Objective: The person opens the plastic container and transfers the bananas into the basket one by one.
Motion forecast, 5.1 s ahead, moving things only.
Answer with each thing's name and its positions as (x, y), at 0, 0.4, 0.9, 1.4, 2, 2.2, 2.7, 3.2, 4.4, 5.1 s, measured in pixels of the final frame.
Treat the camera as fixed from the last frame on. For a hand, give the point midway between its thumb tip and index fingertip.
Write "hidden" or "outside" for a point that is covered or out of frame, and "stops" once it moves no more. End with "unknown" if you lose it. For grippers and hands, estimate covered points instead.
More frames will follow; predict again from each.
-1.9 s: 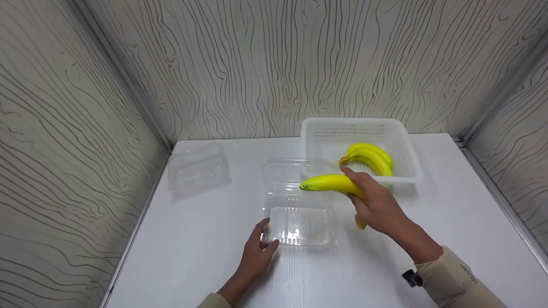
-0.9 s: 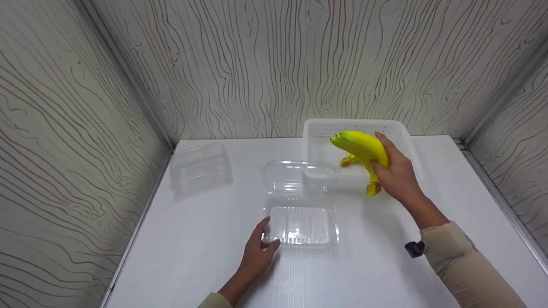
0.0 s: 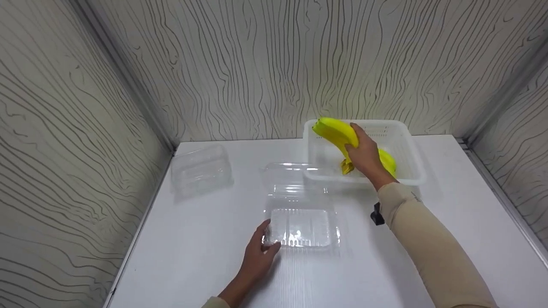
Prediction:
yellow banana bunch: (340, 137) (340, 145) (334, 146) (330, 150) (327, 149) (327, 149) stops
right hand: (355, 141) (356, 151) (348, 154) (349, 158) (342, 161) (342, 162) (341, 163) (342, 156) (348, 176) (339, 184)

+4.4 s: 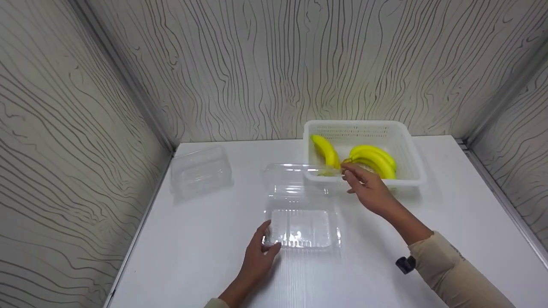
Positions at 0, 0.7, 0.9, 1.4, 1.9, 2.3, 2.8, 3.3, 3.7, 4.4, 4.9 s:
left hand: (282, 238) (282, 238) (282, 238) (282, 238) (279, 238) (280, 238) (278, 238) (270, 237) (271, 237) (275, 242) (277, 244)
right hand: (349, 177) (339, 185) (339, 189) (336, 208) (338, 229) (339, 232) (344, 233) (343, 233) (343, 232) (344, 240) (344, 248)

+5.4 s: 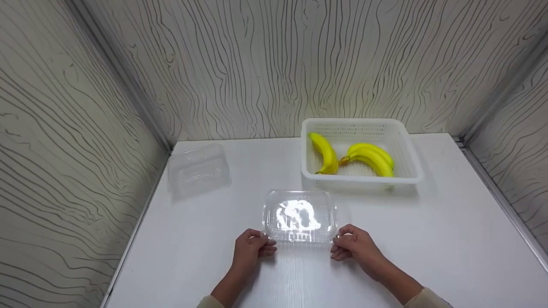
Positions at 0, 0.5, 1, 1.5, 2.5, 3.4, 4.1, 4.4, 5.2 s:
clear plastic clamshell container: (300, 218) (301, 219) (303, 220) (305, 222) (302, 222) (301, 220) (291, 217) (279, 211) (267, 186)
left hand: (274, 243) (274, 243) (275, 240) (276, 244) (275, 245) (271, 227) (266, 222) (255, 219) (246, 204)
right hand: (341, 246) (341, 247) (342, 248) (344, 250) (343, 250) (345, 226) (326, 223) (314, 217) (302, 196)

